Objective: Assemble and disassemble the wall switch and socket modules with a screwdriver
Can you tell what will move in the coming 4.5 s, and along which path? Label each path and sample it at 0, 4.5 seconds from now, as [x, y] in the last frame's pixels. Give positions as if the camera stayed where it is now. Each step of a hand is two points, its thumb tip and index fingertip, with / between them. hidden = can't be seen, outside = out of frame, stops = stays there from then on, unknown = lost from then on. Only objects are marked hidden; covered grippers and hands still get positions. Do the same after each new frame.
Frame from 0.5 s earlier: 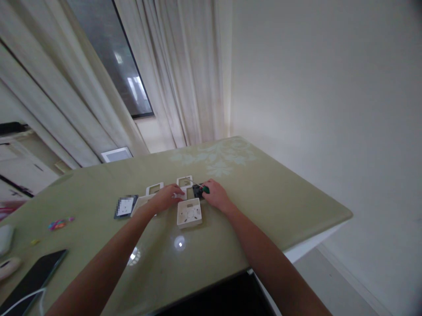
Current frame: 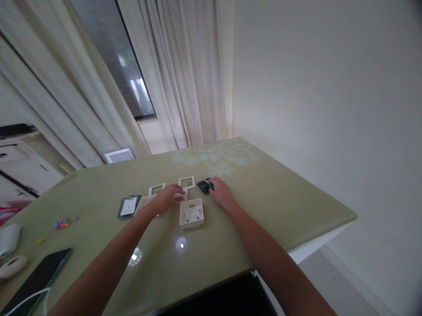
black switch module: [204, 186] [200, 178]

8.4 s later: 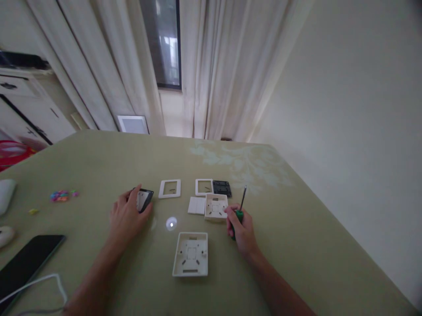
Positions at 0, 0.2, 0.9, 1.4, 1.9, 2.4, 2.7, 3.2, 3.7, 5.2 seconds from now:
green-handled screwdriver: [239, 213] [240, 214] [232, 226] [216, 233] [212, 240] [211, 240] [212, 240] [213, 241] [222, 229] [225, 226]
black and white socket module: [142, 200] [150, 200] [201, 237] [196, 246] [197, 250] stops
left hand: [149, 198]/[138, 185] [161, 203]/[151, 182] [197, 257]/[203, 217] [193, 263]/[200, 224] [180, 276]/[190, 225] [185, 270]/[194, 230] [185, 268]/[194, 231] [188, 274]/[193, 231] [170, 188]/[171, 190] [186, 240]/[189, 245]
right hand: [227, 208]/[226, 214] [228, 207]/[227, 215] [211, 227]/[214, 232] [198, 279]/[197, 224] [200, 282]/[198, 229] [201, 283]/[200, 230] [201, 287]/[200, 230] [203, 288]/[201, 230] [210, 235]/[209, 224] [224, 230]/[214, 218]

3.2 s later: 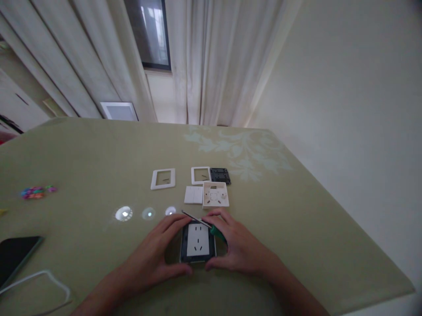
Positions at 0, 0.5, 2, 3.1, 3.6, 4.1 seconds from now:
green-handled screwdriver: [213, 229] [222, 217] [225, 214] [224, 215] [224, 215] [221, 209]
left hand: [187, 265]/[190, 221] [163, 177]/[165, 179] [183, 231]/[187, 236] [186, 239]/[190, 244] [186, 240]/[187, 246] [189, 266]/[199, 220]
right hand: [204, 277]/[200, 219] [210, 224]/[208, 213] [225, 218]/[213, 206] [224, 219]/[212, 207] [224, 220]/[212, 208] [226, 218]/[217, 196]

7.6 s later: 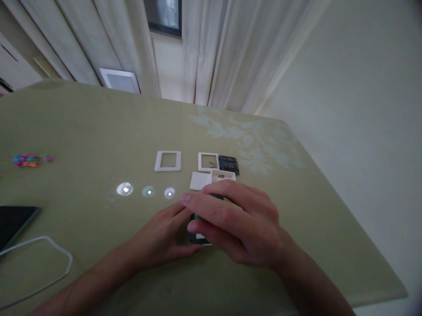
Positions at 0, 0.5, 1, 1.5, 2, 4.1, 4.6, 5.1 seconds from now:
green-handled screwdriver: [198, 216] [205, 210] [197, 219] [203, 209] [209, 217] [206, 221] [211, 222] [207, 224]
black and white socket module: [200, 232] [205, 226] [202, 230] [206, 230] hidden hidden [206, 226] [205, 228]
left hand: [196, 242]/[207, 209] [197, 241]/[206, 212] [198, 242]/[207, 209] [199, 245]/[204, 220] unknown
right hand: [195, 225]/[184, 203] [209, 223]/[186, 184] [195, 233]/[177, 202] [188, 214]/[190, 195] [205, 232]/[188, 197] [201, 249]/[187, 194] [205, 225]/[200, 198] [206, 233]/[192, 202]

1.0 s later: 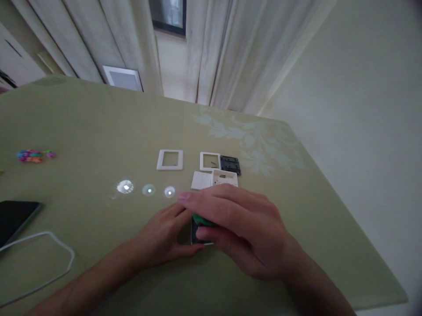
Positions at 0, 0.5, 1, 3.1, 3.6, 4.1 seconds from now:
green-handled screwdriver: [200, 219] [206, 209] [212, 217] [210, 222] [214, 222] [211, 224]
left hand: [198, 242]/[209, 209] [199, 245]/[205, 220] unknown
right hand: [198, 233]/[181, 202] [191, 214]/[193, 195] [208, 232]/[191, 197] [205, 249]/[191, 194] [208, 225]/[203, 198] [210, 233]/[196, 202]

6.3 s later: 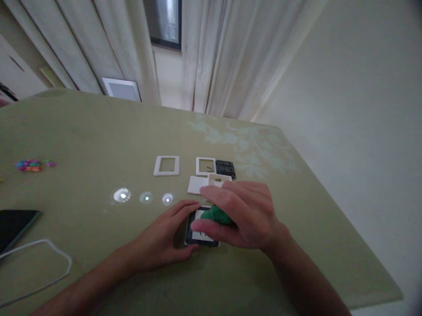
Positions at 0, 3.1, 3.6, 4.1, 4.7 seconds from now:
green-handled screwdriver: [214, 215] [195, 220] [201, 223] [251, 195] [256, 202]
black and white socket module: [202, 226] [198, 239] [197, 240] [194, 234] [194, 234]
white square mounting box: [202, 231] [198, 244] [198, 244] [193, 239] [193, 239]
left hand: [193, 244]/[205, 207] [206, 256]/[210, 226] [204, 255]/[208, 228] [176, 181]/[179, 177] [167, 167]/[170, 169]
right hand: [199, 217]/[202, 196] [198, 232]/[172, 209] [189, 246]/[190, 213] [279, 180]/[271, 182] [275, 182]/[269, 191]

